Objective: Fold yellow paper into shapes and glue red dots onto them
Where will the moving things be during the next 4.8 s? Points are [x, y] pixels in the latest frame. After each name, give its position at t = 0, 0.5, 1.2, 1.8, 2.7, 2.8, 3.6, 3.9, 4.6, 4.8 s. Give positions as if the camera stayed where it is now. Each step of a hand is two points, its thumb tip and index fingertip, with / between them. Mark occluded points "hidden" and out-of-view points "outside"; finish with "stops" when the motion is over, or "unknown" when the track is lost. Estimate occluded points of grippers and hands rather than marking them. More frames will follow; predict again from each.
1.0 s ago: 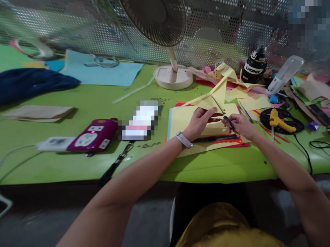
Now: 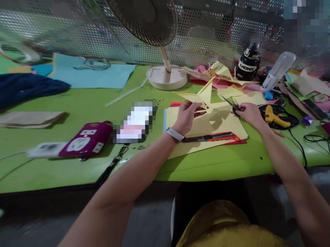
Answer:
folded yellow paper: [202, 97] [209, 102] [209, 120] [210, 122] stops
left hand: [202, 103]/[198, 106] [207, 109]/[204, 110] [206, 113]/[199, 119] [203, 120]/[207, 118] [205, 117]/[209, 117] [203, 120]/[209, 118] [207, 125]/[211, 117] stops
right hand: [234, 112]/[237, 112] [241, 108]/[241, 104] [219, 120]/[217, 122] [218, 119]/[218, 120] [217, 117]/[219, 121] [216, 116]/[218, 120] [216, 116]/[218, 118] [216, 116]/[219, 118] [217, 114]/[220, 117] [217, 113]/[220, 117]

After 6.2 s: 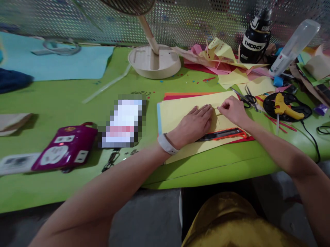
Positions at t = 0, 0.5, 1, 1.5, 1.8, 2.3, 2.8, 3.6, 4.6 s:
left hand: [209, 120]/[213, 109] [209, 121]/[215, 111] [209, 121]/[215, 111] [210, 121]/[216, 111] [210, 120]/[217, 112] [215, 123]/[217, 120] [214, 122]/[217, 119] [223, 115]/[211, 121] [207, 119]/[210, 107]
right hand: [219, 108]/[222, 111] [218, 107]/[221, 110] [218, 108]/[221, 108] [218, 108]/[223, 109] [219, 109]/[223, 109] [220, 111]/[223, 110] [222, 115]/[223, 110] [223, 114]/[223, 109] [223, 117]/[221, 102]

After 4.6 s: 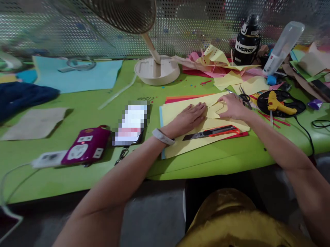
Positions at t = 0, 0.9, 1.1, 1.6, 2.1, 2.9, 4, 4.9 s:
folded yellow paper: [212, 110] [206, 115] [209, 116] [209, 116] [211, 116] [211, 115] stops
left hand: [204, 118]/[207, 108] [203, 115]/[205, 113] [207, 118]/[208, 115] [208, 122]/[209, 121] [205, 121]/[210, 120] [202, 121]/[212, 118] [208, 125]/[211, 115] [210, 127]/[211, 115]
right hand: [219, 117]/[218, 102] [210, 117]/[214, 116] [210, 118]/[212, 114] [211, 117]/[212, 116] [214, 112]/[213, 111] [218, 107]/[216, 114] [219, 117]/[216, 112] [220, 115]/[215, 113]

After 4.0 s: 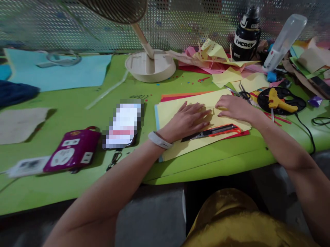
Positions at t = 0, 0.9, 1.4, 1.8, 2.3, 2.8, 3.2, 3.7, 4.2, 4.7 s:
left hand: [208, 124]/[210, 113] [209, 126]/[210, 113] [206, 118]/[209, 113] [206, 116]/[209, 112] [205, 118]/[207, 115] [209, 115]/[207, 115] [210, 111]/[206, 113] [210, 112]/[207, 113] stops
right hand: [218, 115]/[215, 110] [220, 113]/[214, 112] [214, 113]/[211, 112] [212, 127]/[210, 115] [207, 130]/[210, 115] [207, 128]/[213, 116] [210, 127]/[213, 116] [212, 124]/[216, 116] [214, 121]/[215, 115] [219, 116]/[221, 114]

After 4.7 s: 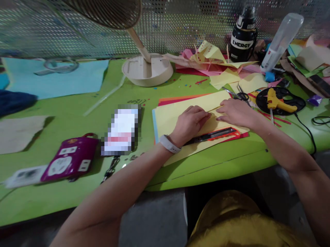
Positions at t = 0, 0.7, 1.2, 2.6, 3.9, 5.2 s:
left hand: [209, 116]/[209, 115] [209, 117]/[207, 119] [207, 117]/[209, 119] [206, 118]/[209, 118] [202, 121]/[208, 116] [204, 121]/[210, 119]

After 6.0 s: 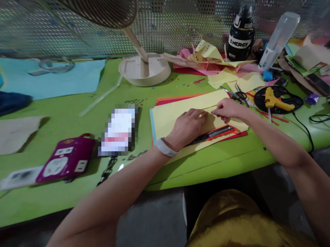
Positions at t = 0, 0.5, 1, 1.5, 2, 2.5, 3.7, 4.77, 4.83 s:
folded yellow paper: [209, 113] [208, 113] [206, 111] [209, 112] [207, 111] [202, 103] [202, 106] [196, 113] [196, 113]
left hand: [201, 121]/[207, 118] [197, 122]/[205, 119] [199, 113]/[193, 119] [213, 116]/[207, 121] [209, 120]/[201, 123] [198, 107]/[189, 115] [202, 108]/[200, 114] [202, 104]/[199, 113] [203, 105]/[199, 113]
right hand: [211, 115]/[218, 118] [211, 116]/[217, 118] [211, 115]/[217, 117] [212, 115]/[217, 117] [211, 115]/[218, 116] [214, 105]/[216, 107] [210, 99]/[203, 98] [207, 109]/[199, 106] [207, 109]/[200, 110]

